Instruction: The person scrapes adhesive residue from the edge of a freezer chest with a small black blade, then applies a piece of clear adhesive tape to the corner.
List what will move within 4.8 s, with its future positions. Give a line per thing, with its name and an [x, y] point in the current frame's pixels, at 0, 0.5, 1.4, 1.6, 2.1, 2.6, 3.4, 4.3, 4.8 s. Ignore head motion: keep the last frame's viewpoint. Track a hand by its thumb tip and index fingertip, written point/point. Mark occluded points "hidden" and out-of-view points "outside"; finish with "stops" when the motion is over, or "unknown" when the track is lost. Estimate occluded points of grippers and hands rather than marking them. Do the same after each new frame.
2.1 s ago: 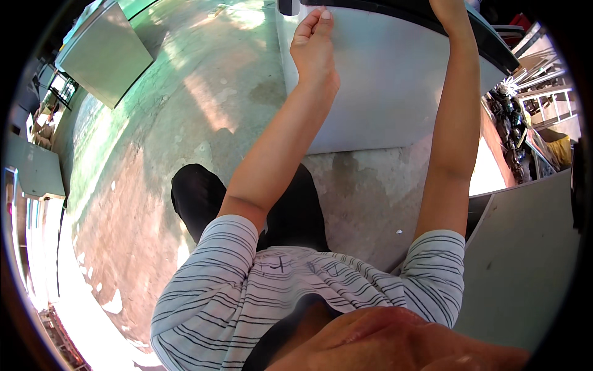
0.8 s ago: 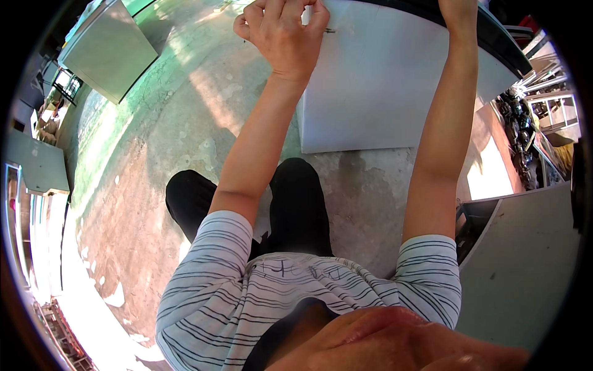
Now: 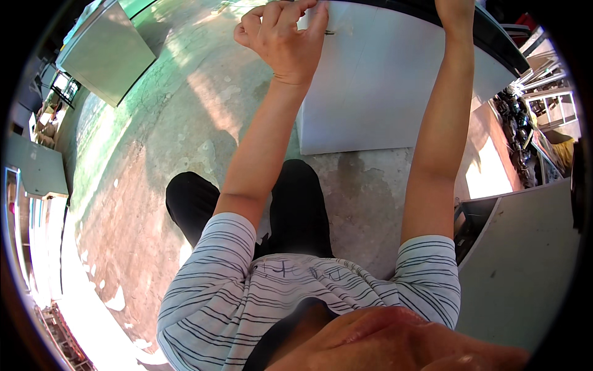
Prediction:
small black blade: hidden hidden hidden hidden hidden outside outside outside [327, 2]
clear adhesive tape strip: hidden hidden hidden hidden [296, 3] outside hidden hidden hidden
left hand: [317, 7]/[312, 4] [278, 7]/[274, 7] [309, 7]/[305, 4] [309, 6]/[305, 2] [284, 10]/[280, 6] [316, 4]/[314, 3] [329, 20]/[324, 19] [270, 30]/[270, 28] [310, 30]/[307, 7]
right hand: outside outside outside outside outside outside outside [383, 3]/outside [357, 15]/[342, 9]

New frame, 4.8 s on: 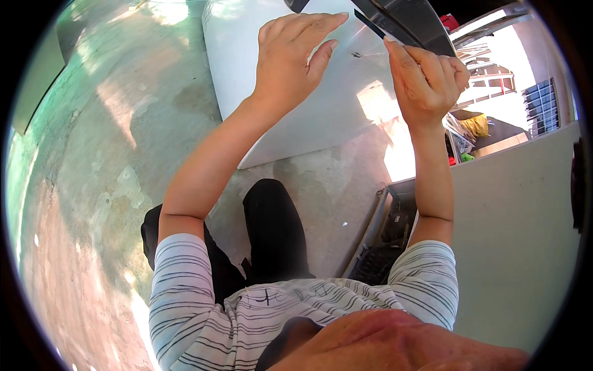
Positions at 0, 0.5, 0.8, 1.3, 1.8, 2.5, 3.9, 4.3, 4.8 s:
small black blade: [371, 25] [370, 27] [373, 27] [377, 29] [369, 20] [373, 31] [401, 78] [395, 66] [389, 68]
clear adhesive tape strip: hidden hidden hidden hidden hidden hidden [368, 35] [362, 48] [361, 56]
left hand: [329, 43]/[346, 20] [340, 57]/[363, 29] [342, 60]/[362, 26] [340, 58]/[363, 23] [336, 54]/[354, 13] [343, 53]/[359, 26] [367, 41]/[364, 33] [358, 61]/[362, 60] [350, 61]/[357, 60]
right hand: [394, 50]/[390, 42] [394, 51]/[388, 41] [396, 52]/[389, 42] [398, 52]/[391, 41] [387, 42]/[380, 32] [396, 50]/[389, 45] [404, 91]/[407, 92] [393, 79]/[400, 73] [385, 78]/[394, 67]

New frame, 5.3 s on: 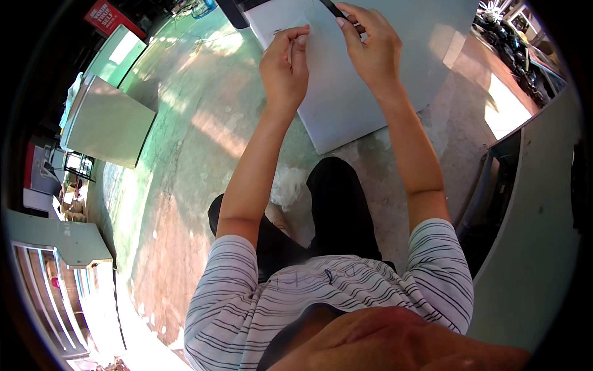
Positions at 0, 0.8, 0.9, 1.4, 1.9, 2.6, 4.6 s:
small black blade: [335, 10] [335, 11] [336, 14] [335, 34] [339, 70] [340, 107] hidden
right hand: [342, 18]/[341, 8] [343, 17]/[335, 1] [344, 19]/[336, 4] [350, 47]/[342, 34] [352, 86]/[343, 76] [350, 121]/[344, 111] [349, 167]/[347, 158]

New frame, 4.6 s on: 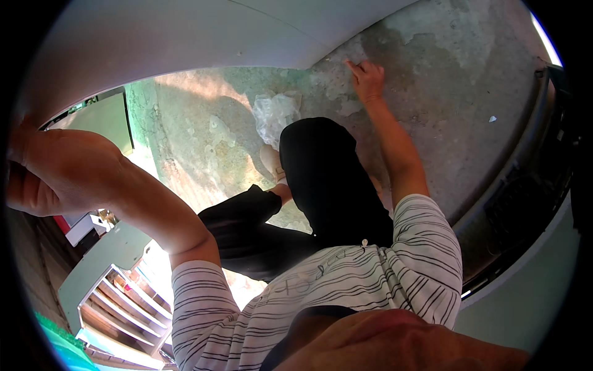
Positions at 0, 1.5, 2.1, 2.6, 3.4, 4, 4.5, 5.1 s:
small black blade: hidden hidden hidden hidden hidden [58, 41] [56, 48] [91, 74]

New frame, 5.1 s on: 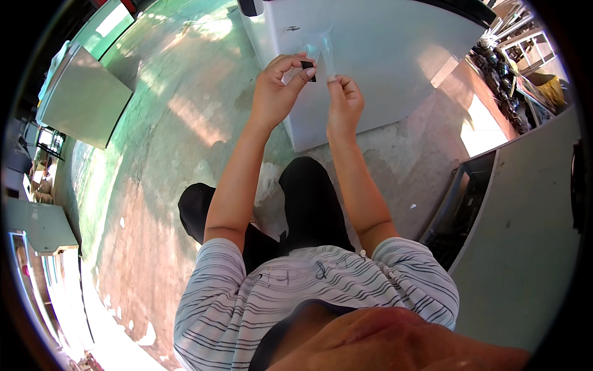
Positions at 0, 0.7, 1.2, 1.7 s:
small black blade: [309, 70] [283, 107] [302, 106] [348, 52]
left hand: [312, 71]/[309, 68] [275, 100]/[283, 101] [295, 106]/[298, 100] [230, 126]/[230, 114]
right hand: [331, 77]/[330, 79] [317, 98]/[317, 100] [305, 119]/[307, 110] [350, 65]/[349, 57]

